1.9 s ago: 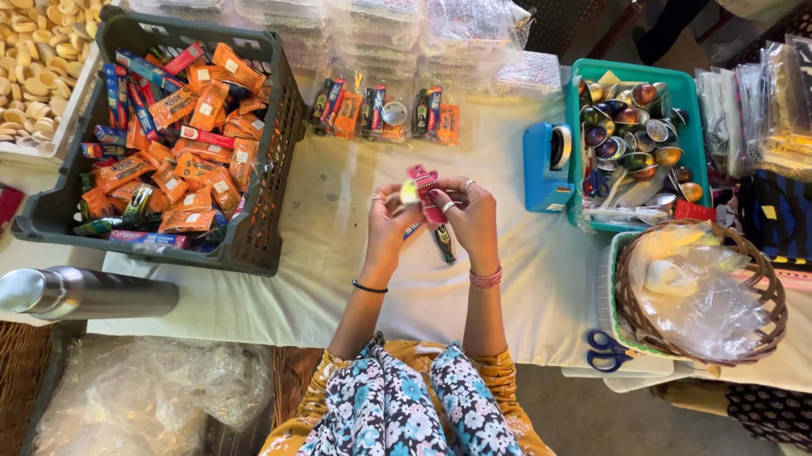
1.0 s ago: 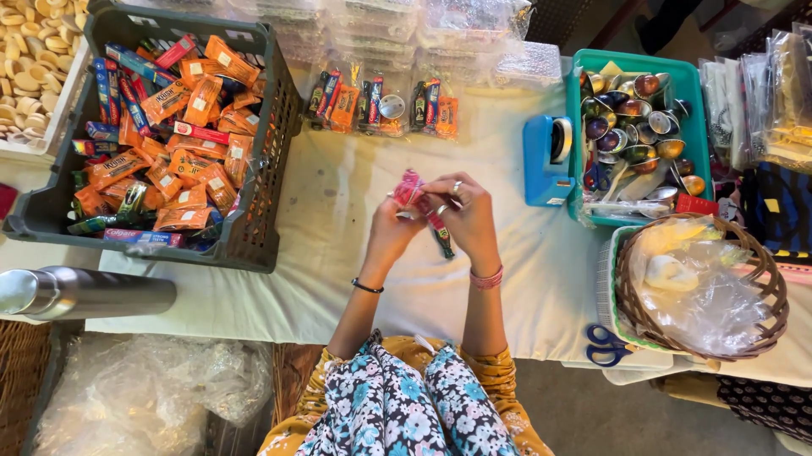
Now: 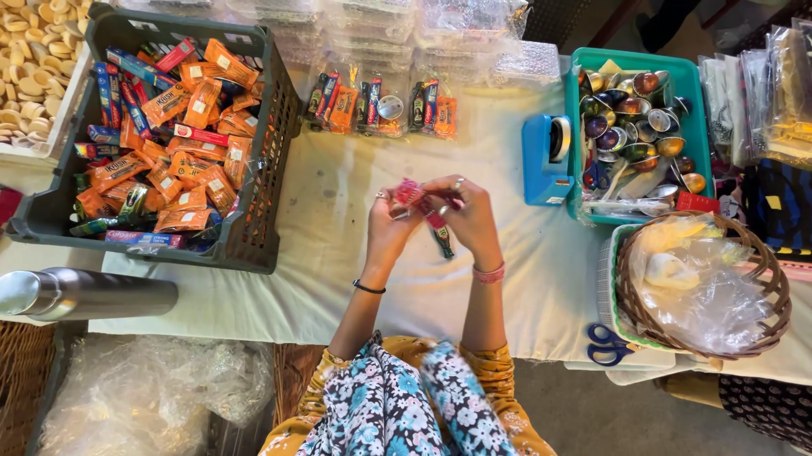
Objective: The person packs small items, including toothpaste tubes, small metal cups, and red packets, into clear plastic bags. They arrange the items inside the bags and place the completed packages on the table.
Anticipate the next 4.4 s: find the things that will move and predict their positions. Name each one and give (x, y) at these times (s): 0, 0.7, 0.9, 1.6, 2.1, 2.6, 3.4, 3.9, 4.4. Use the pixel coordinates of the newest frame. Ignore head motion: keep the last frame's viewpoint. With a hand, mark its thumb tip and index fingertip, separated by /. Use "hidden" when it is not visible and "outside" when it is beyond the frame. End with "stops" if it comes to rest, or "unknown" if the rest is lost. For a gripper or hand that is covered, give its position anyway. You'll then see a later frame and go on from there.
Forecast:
red patterned cloth: (412, 195) (412, 196) (416, 196) (413, 194) (431, 203) (417, 198) (501, 189) (415, 171) (418, 165)
small metal cup: (401, 209) (403, 213) (403, 210) (404, 199) (404, 192) (381, 191) (353, 190) hidden hidden
left hand: (428, 210)/(417, 195) (427, 210)/(414, 189) (425, 207)/(408, 186) (432, 210)/(425, 190) (418, 199)/(402, 184) (403, 197)/(423, 190) (369, 204)/(346, 181) (404, 176)/(412, 166) (417, 177)/(417, 156)
right hand: (430, 200)/(425, 189) (434, 202)/(429, 193) (439, 199)/(436, 190) (437, 200)/(433, 191) (440, 200)/(436, 190) (428, 197)/(418, 187) (546, 190)/(539, 181) (433, 183)/(424, 173) (439, 180)/(432, 171)

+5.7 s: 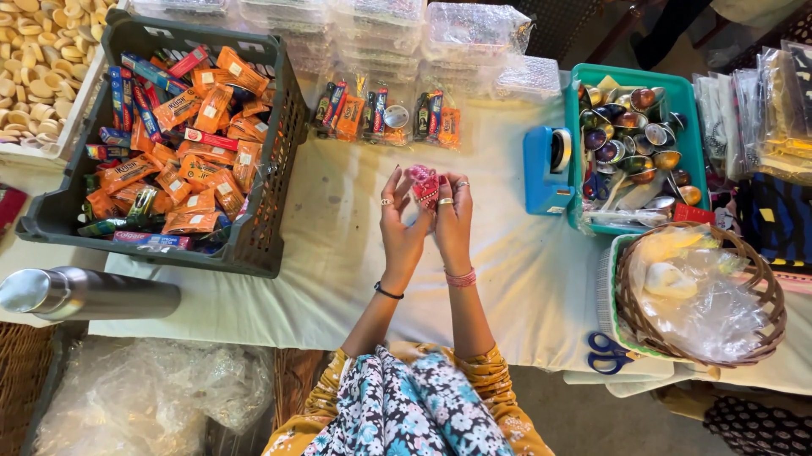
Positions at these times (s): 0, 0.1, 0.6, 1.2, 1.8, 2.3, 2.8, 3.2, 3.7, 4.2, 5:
red patterned cloth: (424, 186) (421, 189) (435, 201) (438, 196) (464, 184) (471, 186) (402, 199) (436, 190) (468, 183) (463, 188) (449, 188)
small metal cup: hidden hidden (418, 222) (428, 215) (355, 237) (345, 240) stops
small blue and red toothpaste box: (411, 233) (411, 233) (411, 233) (411, 233) (411, 233) (411, 233) (397, 183) (433, 210) (456, 209) (446, 207) (434, 197)
left hand: (426, 204)/(406, 173) (429, 207)/(399, 170) (439, 222)/(408, 175) (445, 227)/(423, 185) (364, 241)/(343, 218) (401, 254)/(390, 226) (398, 213)/(395, 200) (439, 225)/(426, 194) (451, 231)/(433, 197) (433, 229)/(420, 188) (431, 227)/(404, 180)
right hand: (445, 184)/(441, 177) (443, 186)/(438, 177) (452, 186)/(437, 194) (456, 186)/(437, 204) (502, 173)/(463, 182) (477, 192)/(471, 186) (417, 200)/(411, 187) (440, 186)/(442, 182) (476, 181)/(456, 177) (477, 187)/(464, 178) (462, 177)/(439, 170)

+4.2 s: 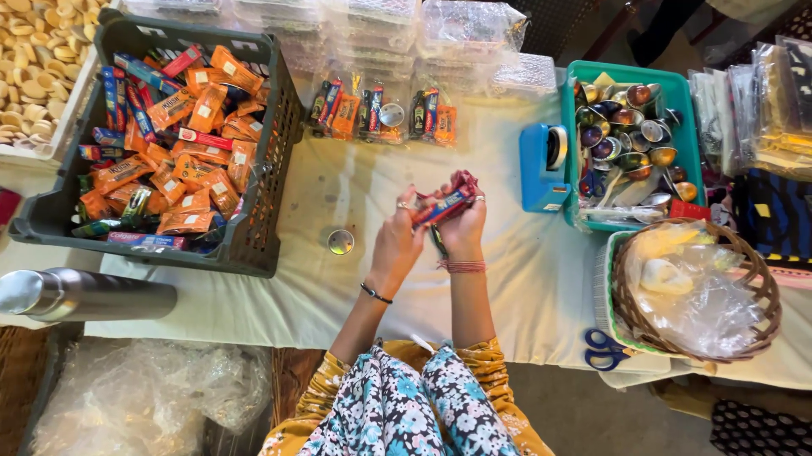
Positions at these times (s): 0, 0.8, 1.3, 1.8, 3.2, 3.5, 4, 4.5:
red patterned cloth: (459, 189) (444, 188) (442, 182) (469, 186) (465, 189) (460, 185) (454, 199) (437, 221)
small blue and red toothpaste box: (440, 208) (429, 198) (436, 213) (450, 218) (439, 218) (425, 191) (391, 196) (349, 200)
left hand: (429, 229)/(415, 189) (427, 227)/(399, 181) (434, 241)/(425, 199) (439, 239)/(425, 200) (440, 230)/(431, 215) (422, 219)/(412, 201) (388, 221)/(392, 220) (350, 223)/(357, 219)
right hand: (473, 187)/(459, 178) (457, 178)/(434, 171) (454, 185)/(445, 172) (475, 185)/(461, 180) (478, 188)/(467, 184) (494, 178)/(464, 170) (466, 201)/(457, 184) (449, 228)/(447, 216)

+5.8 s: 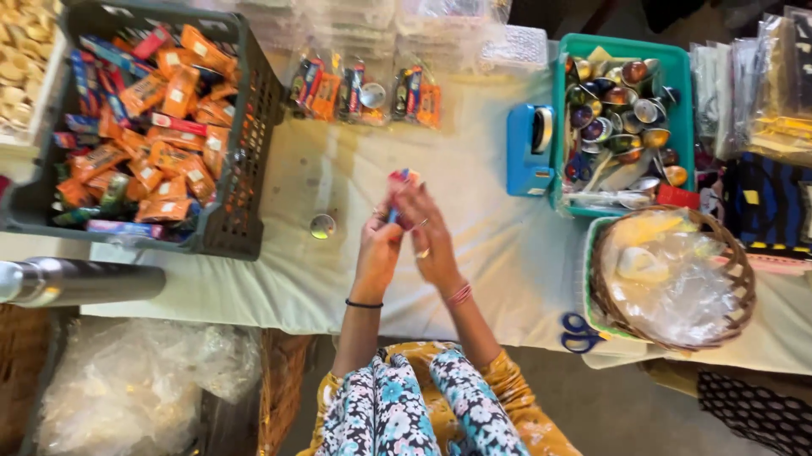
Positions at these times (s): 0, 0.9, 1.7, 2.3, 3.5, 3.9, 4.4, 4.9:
red patterned cloth: (402, 187) (381, 206) (394, 176) (393, 160) (368, 208) (375, 186) (404, 216) (405, 224)
small blue and red toothpaste box: (397, 199) (367, 175) (387, 167) (389, 157) (352, 186) (370, 185) (372, 177) (376, 202)
left hand: (399, 225)/(397, 185) (372, 175)/(399, 163) (388, 184)/(391, 164) (389, 180)/(408, 159) (351, 169)/(362, 152) (367, 171)/(374, 166) (371, 170)/(375, 153) (381, 199)/(384, 196)
right hand: (412, 217)/(403, 187) (389, 229)/(381, 197) (386, 209)/(393, 176) (374, 194)/(398, 151) (357, 231)/(370, 188) (359, 233)/(380, 190) (415, 218)/(406, 196) (419, 228)/(411, 204)

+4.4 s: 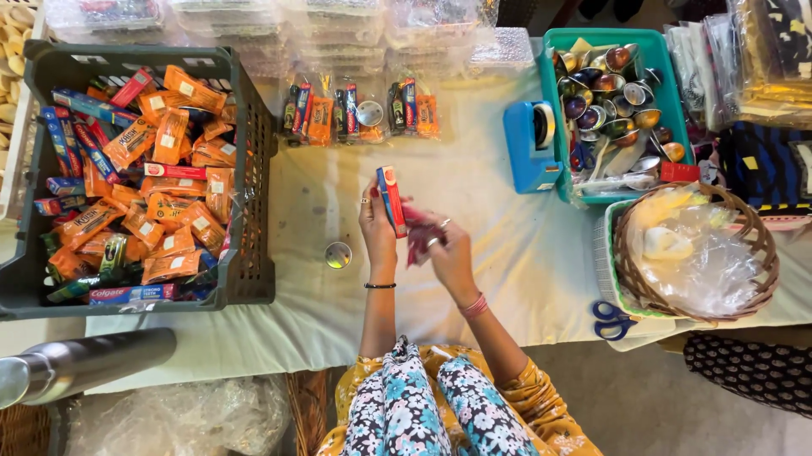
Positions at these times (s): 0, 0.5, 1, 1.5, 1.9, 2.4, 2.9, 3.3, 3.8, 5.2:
red patterned cloth: (420, 234) (417, 241) (438, 234) (413, 225) (393, 237) (405, 242) (465, 184) (420, 218) (417, 201) (432, 211)
small blue and red toothpaste box: (392, 201) (392, 225) (323, 226) stops
small dark green tube: (433, 231) (433, 231) (426, 230) (418, 217) (389, 226) (389, 236) (438, 208) (420, 199) (417, 197) (411, 222)
left hand: (378, 192)/(378, 174) (388, 220)/(390, 215) (361, 213)/(345, 206) (404, 199)/(417, 188) (363, 204)/(398, 191) (380, 205)/(392, 198) (427, 198)/(439, 188) (398, 193)/(430, 180) (389, 193)/(429, 179) (415, 194)/(423, 200)
right hand: (432, 235)/(419, 213) (432, 243)/(420, 220) (438, 257)/(439, 230) (414, 246)/(415, 221) (398, 269)/(396, 229) (410, 259)/(401, 228) (478, 197)/(472, 176) (426, 239)/(412, 211) (420, 224)/(415, 198) (432, 225)/(424, 214)

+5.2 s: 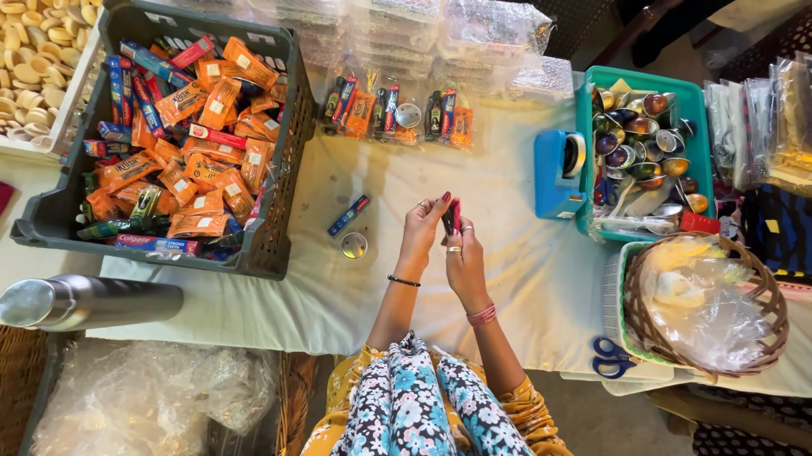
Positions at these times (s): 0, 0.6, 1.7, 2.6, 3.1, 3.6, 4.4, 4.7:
red patterned cloth: (457, 217) (455, 263) hidden (489, 201) (479, 220) (485, 256) (461, 260) (467, 258)
small blue and red toothpaste box: (349, 214) (349, 214) (349, 214) (349, 214) (349, 214) (349, 214) (406, 214) (416, 217)
small dark green tube: (449, 218) (460, 238) (480, 231) (472, 223) (471, 232) (371, 198) (408, 226) (418, 228)
left hand: (443, 198)/(449, 206) (454, 205)/(466, 206) (483, 243)/(487, 224) (480, 232)/(482, 208) (480, 241)/(471, 205) (383, 203)/(372, 188) (418, 240)/(407, 213) (414, 242)/(415, 218)
right hand: (455, 230)/(448, 219) (469, 227)/(450, 235) (479, 237)/(470, 236) (492, 211)/(498, 203) (498, 217)/(478, 225) (474, 267)/(486, 253) (464, 275)/(474, 257) (469, 271)/(479, 258)

